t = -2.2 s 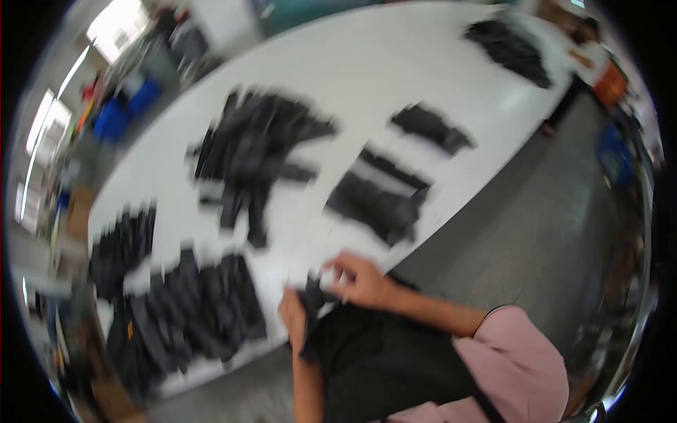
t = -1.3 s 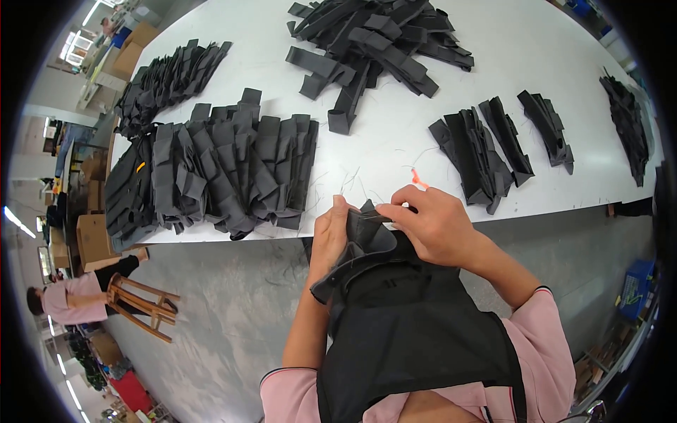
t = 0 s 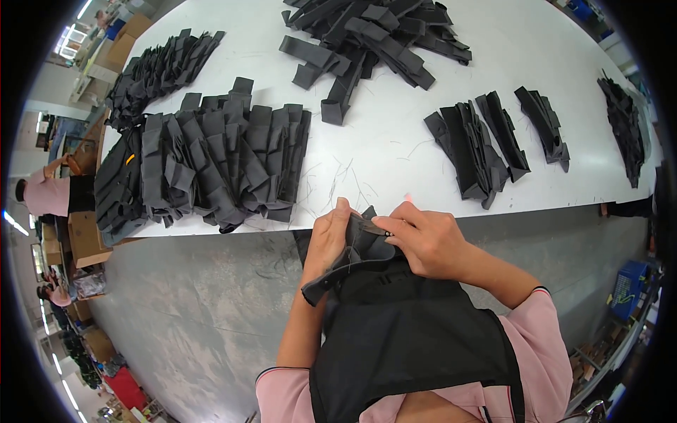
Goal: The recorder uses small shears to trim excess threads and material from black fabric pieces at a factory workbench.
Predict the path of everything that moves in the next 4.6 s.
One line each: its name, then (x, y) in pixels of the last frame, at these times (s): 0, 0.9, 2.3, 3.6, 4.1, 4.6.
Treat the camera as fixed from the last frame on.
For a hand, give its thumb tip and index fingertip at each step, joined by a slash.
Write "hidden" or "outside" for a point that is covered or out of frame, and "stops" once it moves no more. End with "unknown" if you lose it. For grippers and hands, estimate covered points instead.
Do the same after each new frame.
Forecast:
black fabric strip with loop: (354, 252) (349, 258) (381, 229) (345, 204) (331, 202) (326, 202)
small thread snips with orange tag: (383, 232) (383, 245) (408, 247) (387, 228) (374, 237) (367, 253)
left hand: (341, 196)/(360, 224) (342, 201)/(361, 229) (369, 229)/(364, 209) (357, 229)/(328, 207) (307, 208)/(340, 192) (303, 205)/(330, 192)
right hand: (394, 239)/(383, 221) (396, 251)/(384, 239) (407, 234)/(398, 228) (393, 236)/(386, 218) (372, 248)/(370, 230) (374, 258)/(366, 243)

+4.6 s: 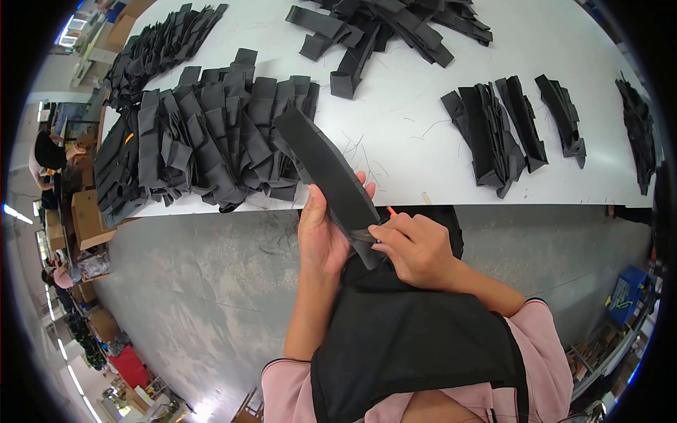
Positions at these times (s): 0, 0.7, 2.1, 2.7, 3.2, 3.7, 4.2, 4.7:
black fabric strip with loop: (333, 182) (336, 182) (350, 192) (345, 197) (345, 193) (342, 195) (338, 206) (339, 209)
small thread snips with orange tag: (377, 239) (384, 221) (399, 217) (389, 221) (395, 225) (389, 222) (359, 240) (355, 245)
left hand: (309, 184)/(338, 171) (321, 197)/(341, 178) (327, 194)/(349, 189) (331, 203)/(348, 202) (330, 201)/(350, 198) (327, 200)/(346, 201) (338, 210)/(342, 227) (339, 205)/(351, 225)
right hand: (383, 245)/(376, 229) (384, 227)/(385, 208) (399, 222)/(397, 207) (388, 230)/(387, 213) (398, 230)/(399, 214) (392, 231)/(390, 215) (360, 248)/(354, 230) (361, 248)/(355, 236)

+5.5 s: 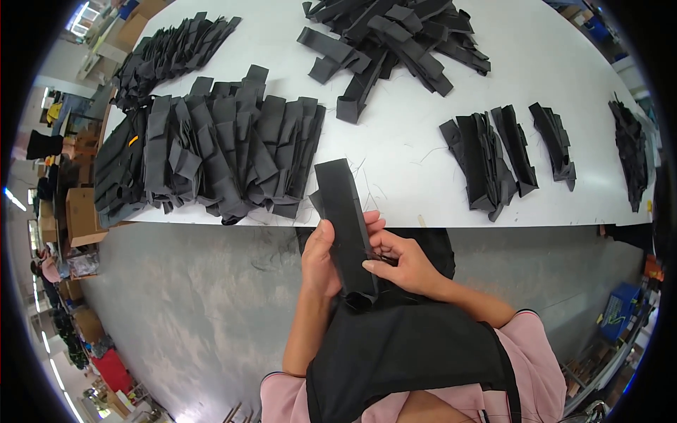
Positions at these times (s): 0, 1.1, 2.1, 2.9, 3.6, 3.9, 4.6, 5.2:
black fabric strip with loop: (347, 231) (356, 234) (324, 201) (317, 207) (331, 225) (334, 214) (341, 227) (353, 239)
small thread snips with orange tag: (383, 257) (398, 219) (369, 241) (361, 269) (388, 211) (379, 196) (395, 193) (379, 195)
left hand: (320, 219)/(359, 207) (328, 221)/(368, 219) (295, 191)/(329, 180) (282, 189)/(315, 173) (351, 230)/(329, 203) (351, 228)/(326, 206) (360, 238)/(343, 208) (366, 243)/(355, 197)
right hand: (365, 266)/(362, 252) (399, 221)/(396, 206) (375, 243)/(369, 227) (367, 273)/(356, 258) (387, 221)/(384, 202) (382, 201)/(382, 182) (391, 200)/(390, 183) (375, 204)/(373, 189)

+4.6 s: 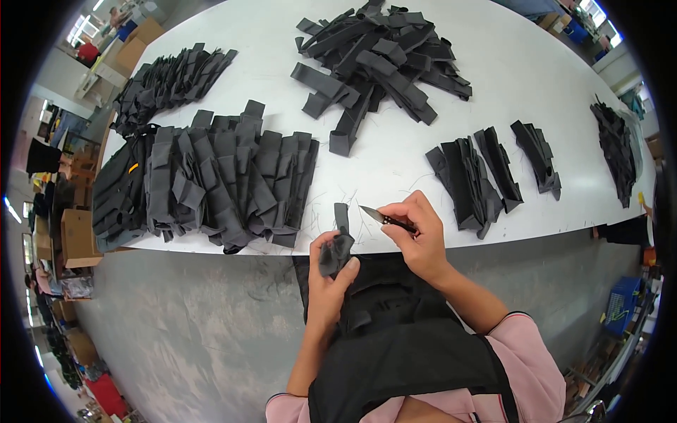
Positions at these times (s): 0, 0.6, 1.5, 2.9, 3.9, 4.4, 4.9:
black fabric strip with loop: (338, 254) (351, 264) (360, 258) (363, 263) (361, 264) (364, 262) (353, 252)
small thread snips with orange tag: (387, 220) (373, 223) (373, 207) (375, 249) (394, 248) (380, 277) (392, 263)
left hand: (357, 262)/(340, 236) (363, 266)/(350, 225) (354, 265)/(358, 233) (372, 266)/(368, 251) (371, 265)/(367, 250) (359, 264)/(358, 251) (351, 254)/(349, 236)
right hand: (383, 227)/(382, 211) (369, 231)/(366, 217) (357, 219)/(354, 214) (383, 256)/(375, 241) (387, 257)/(384, 239) (378, 274)/(370, 265) (390, 269)/(391, 251)

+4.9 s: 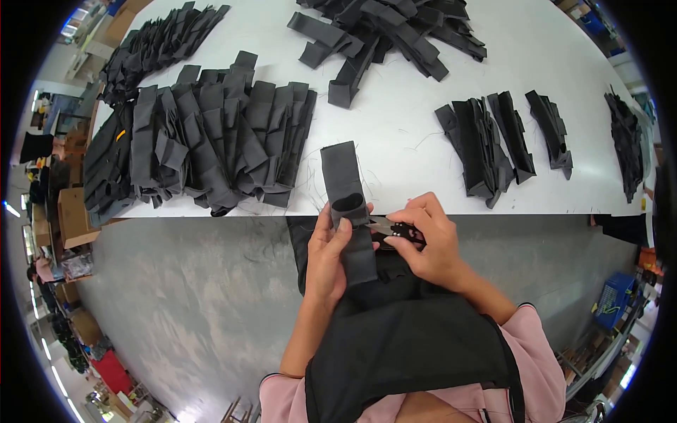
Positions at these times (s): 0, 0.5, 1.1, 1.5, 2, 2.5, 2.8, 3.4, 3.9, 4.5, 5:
black fabric strip with loop: (351, 215) (355, 216) (360, 221) (364, 222) (370, 226) (369, 228) (372, 231) (366, 232) (356, 229) (358, 229) (349, 215)
small thread snips with orange tag: (395, 229) (385, 224) (382, 223) (381, 230) (378, 237) (410, 205) (393, 219) (406, 221) (400, 213) (402, 209) (397, 194)
left hand: (348, 217)/(347, 197) (352, 217)/(355, 201) (357, 222)/(361, 213) (363, 233)/(360, 219) (370, 244)/(363, 223) (369, 243)/(365, 218) (375, 245)/(368, 214) (369, 242)/(360, 212) (358, 240)/(352, 214) (357, 238)/(363, 220) (350, 222)/(356, 209)
right hand: (393, 236)/(394, 215) (388, 234)/(388, 217) (384, 228)/(382, 214) (384, 236)/(381, 221) (383, 243)/(381, 230) (407, 215)/(408, 194) (402, 223)/(391, 205) (408, 227)/(406, 208) (405, 223)/(403, 204) (403, 215)/(400, 197) (398, 204)/(395, 187)

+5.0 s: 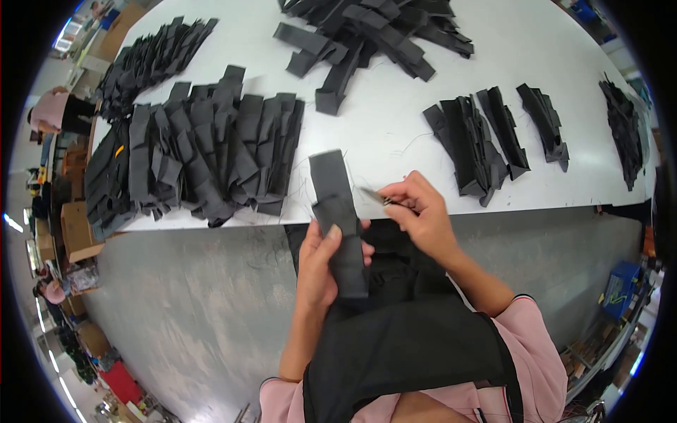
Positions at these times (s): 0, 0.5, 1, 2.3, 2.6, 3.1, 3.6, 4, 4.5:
black fabric strip with loop: (340, 222) (313, 203) (304, 203) (307, 204) (306, 202) (310, 204) (309, 204) (317, 207) (323, 208)
small thread snips with orange tag: (386, 200) (383, 240) (368, 257) (354, 264) (371, 243) (355, 286) (375, 240) (369, 246) (374, 249)
left hand: (340, 229)/(347, 216) (307, 202)/(315, 190) (291, 196)/(306, 189) (292, 197)/(308, 188) (294, 196)/(310, 185) (305, 192)/(311, 183) (301, 195)/(310, 189) (310, 197)/(317, 189) (320, 200)/(323, 188)
right hand: (388, 210)/(384, 193) (388, 248)/(381, 231) (379, 262)/(367, 248) (370, 269)/(354, 258) (374, 255)/(364, 234) (367, 277)/(353, 274) (380, 245)/(376, 230) (377, 250)/(366, 236) (380, 257)/(374, 243)

